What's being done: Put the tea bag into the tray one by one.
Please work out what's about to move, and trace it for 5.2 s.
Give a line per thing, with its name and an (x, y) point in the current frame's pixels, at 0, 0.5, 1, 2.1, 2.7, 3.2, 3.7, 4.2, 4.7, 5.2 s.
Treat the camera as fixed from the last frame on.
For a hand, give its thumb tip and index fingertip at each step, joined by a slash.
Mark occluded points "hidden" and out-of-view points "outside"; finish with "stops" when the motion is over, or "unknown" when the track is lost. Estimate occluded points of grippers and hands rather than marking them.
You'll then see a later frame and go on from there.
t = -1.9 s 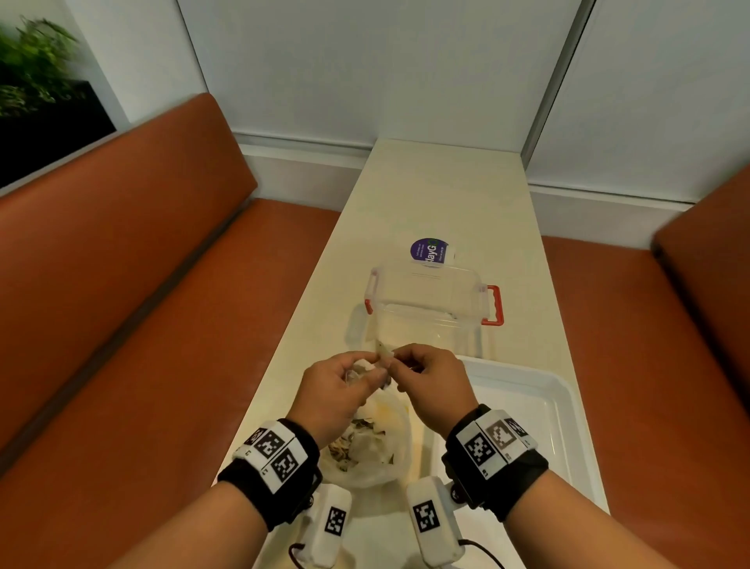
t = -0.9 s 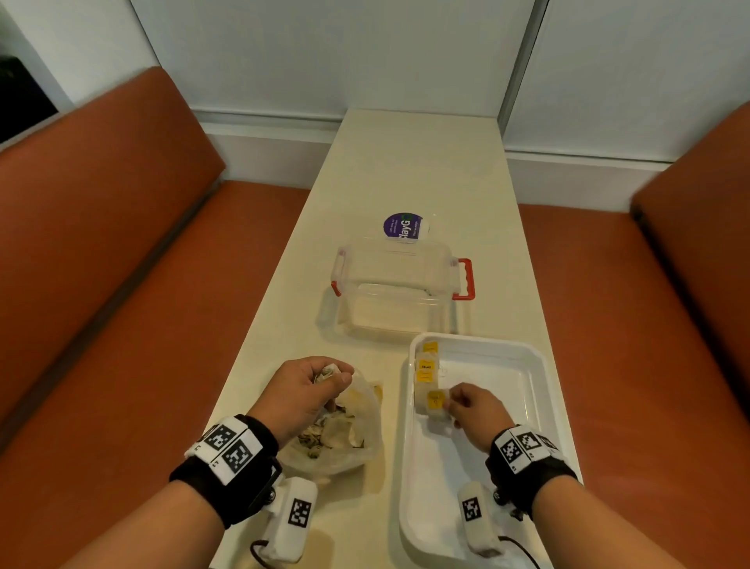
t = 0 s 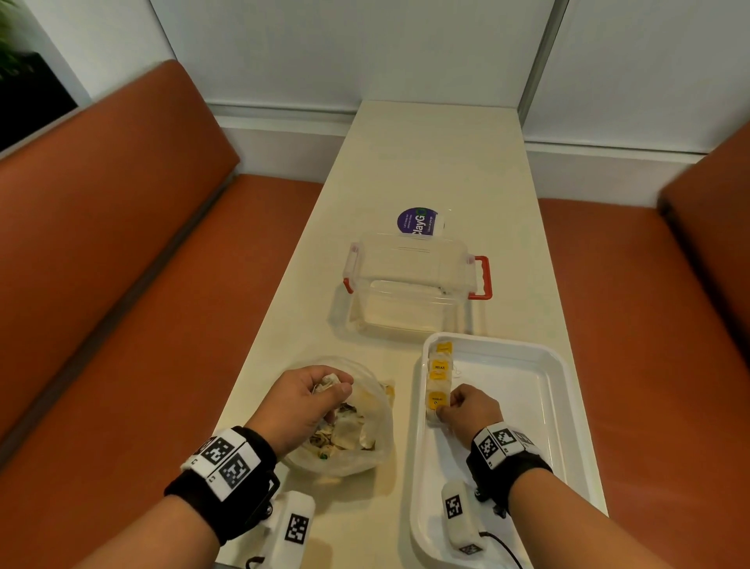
tea bag with yellow tag: hidden hidden (331, 397) (346, 410) (380, 377) (364, 366) (367, 362) (414, 385) (439, 430) (437, 423)
small bunch of tea bags: (328, 382) (326, 382) (333, 399) (328, 377) (352, 368) (351, 363) (354, 362) (355, 376) (341, 392) (339, 399)
left hand: (347, 384)/(352, 384) (347, 382)/(347, 386) (309, 347)/(352, 373) (320, 358)/(329, 359) (386, 367)/(389, 366) (389, 356)/(389, 351) (384, 362)/(380, 366) (383, 381)/(384, 378) (368, 400)/(368, 397) (366, 404)/(364, 404)
right hand: (442, 410)/(449, 408) (437, 407)/(453, 400) (349, 378)/(362, 379) (372, 382)/(377, 381) (389, 349)/(391, 349) (384, 338)/(377, 342) (391, 334)/(370, 359) (423, 369)/(421, 371) (443, 424)/(441, 420) (448, 416)/(444, 412)

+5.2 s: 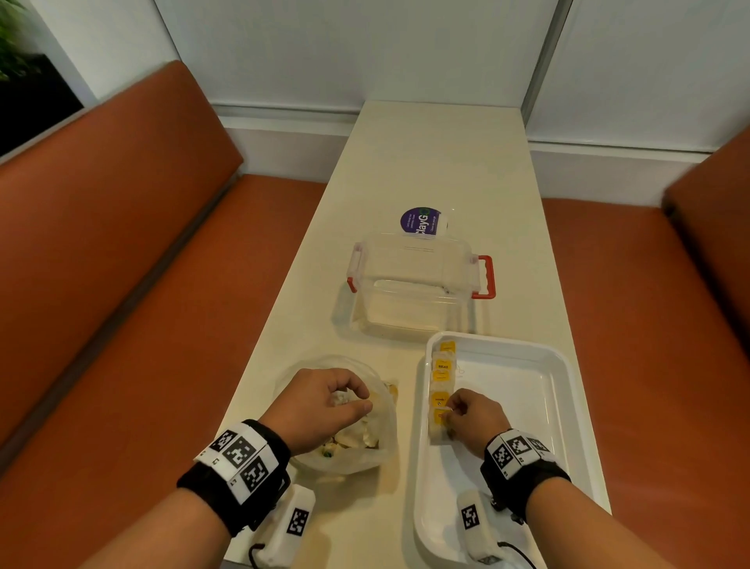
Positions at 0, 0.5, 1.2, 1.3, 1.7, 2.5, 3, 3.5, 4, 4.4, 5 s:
tea bag with yellow tag: hidden hidden (374, 388) (377, 380) (403, 380) (442, 435) (437, 438) hidden hidden hidden hidden
left hand: (370, 402)/(367, 402) (350, 357)/(347, 401) (391, 400)/(393, 399) (389, 388)/(395, 397) (400, 394)/(402, 388) (353, 400)/(349, 396) (338, 417)/(337, 419) (326, 427)/(327, 432) (352, 435)/(359, 414) (361, 427)/(371, 413) (344, 420)/(345, 420)
right hand: (451, 415)/(447, 411) (449, 402)/(456, 397) (375, 380)/(383, 381) (377, 377)/(385, 375) (402, 371)/(404, 375) (447, 428)/(446, 426) (415, 382)/(429, 381) (386, 403)/(388, 372) stops

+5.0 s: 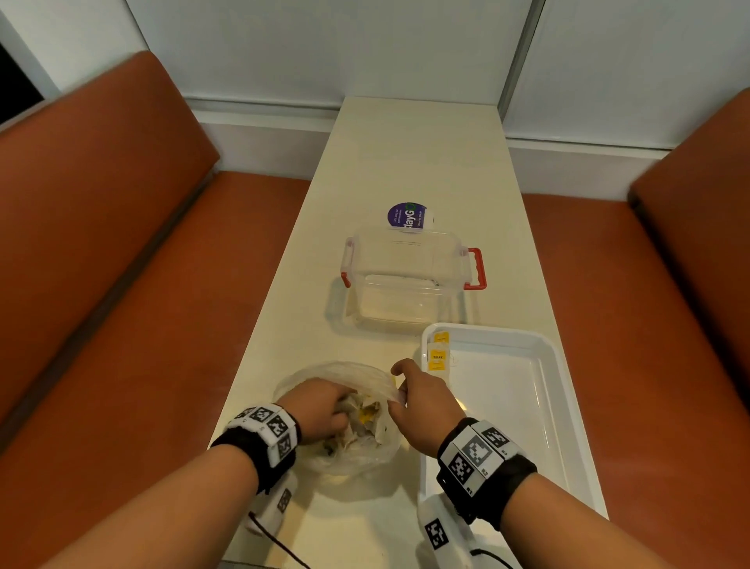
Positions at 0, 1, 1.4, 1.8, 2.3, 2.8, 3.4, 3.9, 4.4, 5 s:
tea bag with yellow tag: hidden hidden hidden (302, 380) (314, 391) (309, 382) (331, 369) (364, 349) (384, 343) (400, 330)
tangled bunch of tea bags: (350, 407) (302, 383) (299, 370) (295, 391) (313, 410) (324, 411) (291, 392) (334, 342) (348, 339) (338, 344)
left hand: (346, 413)/(346, 414) (301, 354)/(324, 359) (304, 342)/(327, 340) (302, 347)/(322, 359) (313, 366)/(340, 383) (315, 361)/(340, 379) (317, 345)/(309, 349) (365, 335)/(363, 346) (378, 331)/(383, 344) (372, 343)/(379, 345)
right hand: (389, 395)/(388, 365) (355, 384)/(357, 349) (327, 388)/(323, 346) (340, 344)/(327, 349) (320, 345)/(306, 343) (308, 315)/(291, 318) (327, 287)/(313, 289) (367, 278)/(358, 278) (387, 337)/(397, 339) (404, 319)/(404, 324)

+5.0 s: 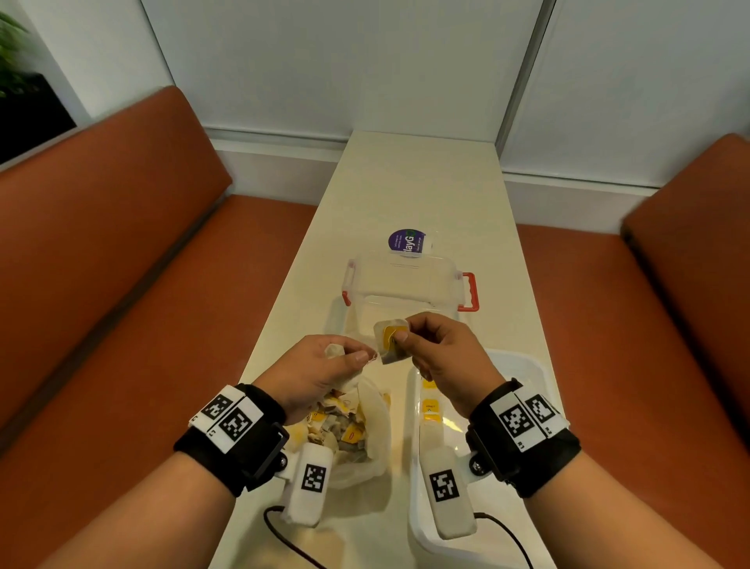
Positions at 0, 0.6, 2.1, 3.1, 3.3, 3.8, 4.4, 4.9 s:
tea bag with yellow tag: (393, 340) (405, 326) (432, 443) stops
tea bag with yellow tag: hidden hidden hidden (342, 349) (326, 358) (318, 387) (334, 367) (341, 355)
tangled bunch of tea bags: (336, 354) (327, 355) (327, 386) (329, 357) (315, 359) (313, 404) (310, 403) (309, 369)
left hand: (367, 354)/(374, 357) (356, 357)/(362, 357) (351, 374)/(352, 374) (368, 313)/(354, 327) (342, 322)/(335, 335) (314, 346)/(323, 377) (305, 342)/(321, 357) (333, 347)/(334, 365)
right hand: (397, 332)/(397, 337) (412, 320)/(410, 322) (432, 442)/(436, 439) (353, 409)/(348, 398) (362, 392)/(355, 393) (367, 356)/(350, 373) (349, 315)/(329, 342) (355, 337)/(372, 366)

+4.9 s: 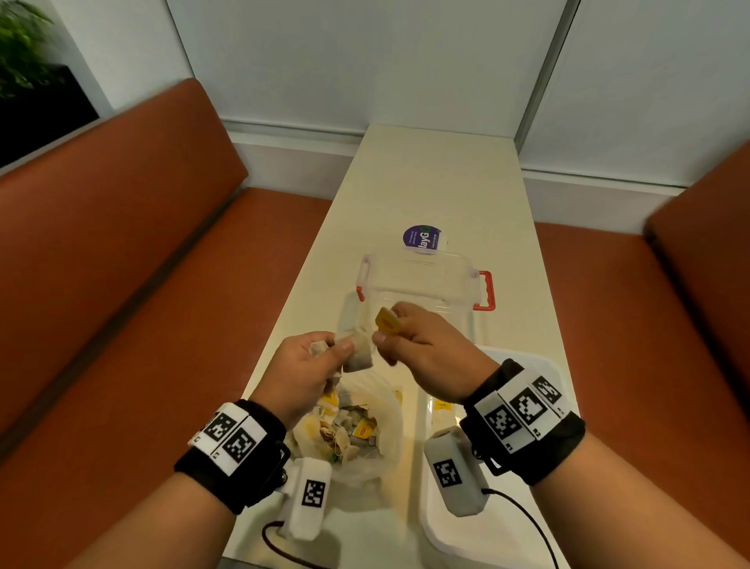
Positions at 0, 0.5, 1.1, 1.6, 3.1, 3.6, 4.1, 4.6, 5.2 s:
tea bag with yellow tag: (356, 351) (383, 363) (381, 356) (395, 358) (442, 455) stops
tea bag with yellow tag: hidden hidden hidden hidden hidden hidden (354, 397) (383, 398) (381, 366)
tangled bunch of tea bags: (323, 364) (343, 372) (346, 368) (354, 372) (345, 382) (343, 383) (336, 376) (335, 372) (339, 365)
left hand: (347, 342)/(348, 361) (378, 357)/(381, 367) (371, 345)/(378, 361) (383, 356)/(383, 369) (375, 374)/(372, 386) (345, 324)/(356, 366) (317, 329)/(347, 356) (377, 377)/(367, 370) (370, 358)/(374, 366)
right hand: (371, 333)/(388, 363) (391, 379)/(419, 393) (380, 353)/(393, 350) (396, 356)/(395, 361) (444, 450)/(449, 447) (408, 379)/(420, 386) (360, 395)/(358, 387) (371, 375)/(360, 370) (384, 367)/(385, 373)

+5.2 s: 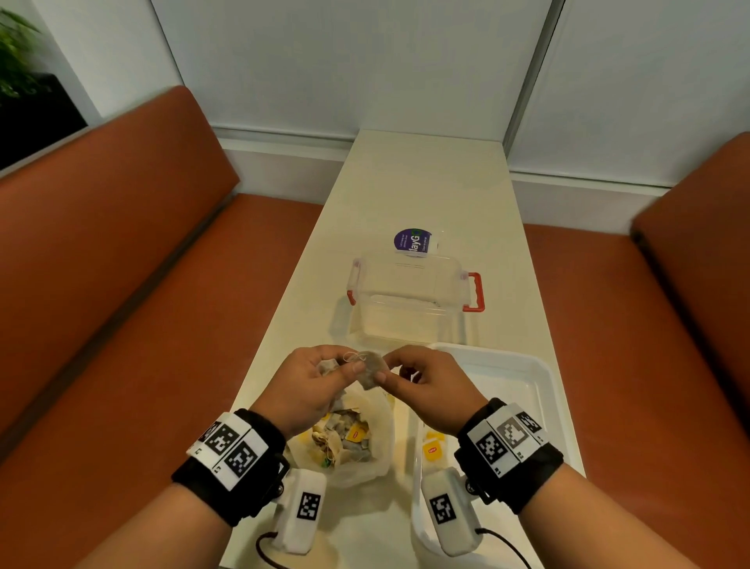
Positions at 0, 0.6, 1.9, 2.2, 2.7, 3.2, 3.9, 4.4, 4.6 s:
tea bag with yellow tag: (369, 368) (373, 371) (433, 479) (431, 470) (432, 463) stops
tea bag with yellow tag: hidden hidden hidden hidden (329, 409) (371, 418) (346, 399) (367, 390) (374, 389)
tangled bunch of tea bags: (329, 368) (329, 370) (333, 395) (330, 399) (330, 426) (372, 441) (316, 415) hidden hidden
left hand: (359, 361)/(364, 368) (358, 366)/(361, 376) (360, 399)/(366, 402) (358, 401)/(364, 406) (331, 356)/(343, 406) (343, 366)/(390, 400) (320, 361)/(340, 377) (376, 405)/(376, 408) (379, 400)/(385, 397)
right hand: (374, 370)/(375, 376) (384, 370)/(378, 369) (437, 477)/(434, 468) (435, 466)/(435, 455) (436, 426)/(446, 428) (370, 406)/(378, 395) (341, 389)/(346, 385) (363, 385)/(362, 382) (371, 383)/(370, 382)

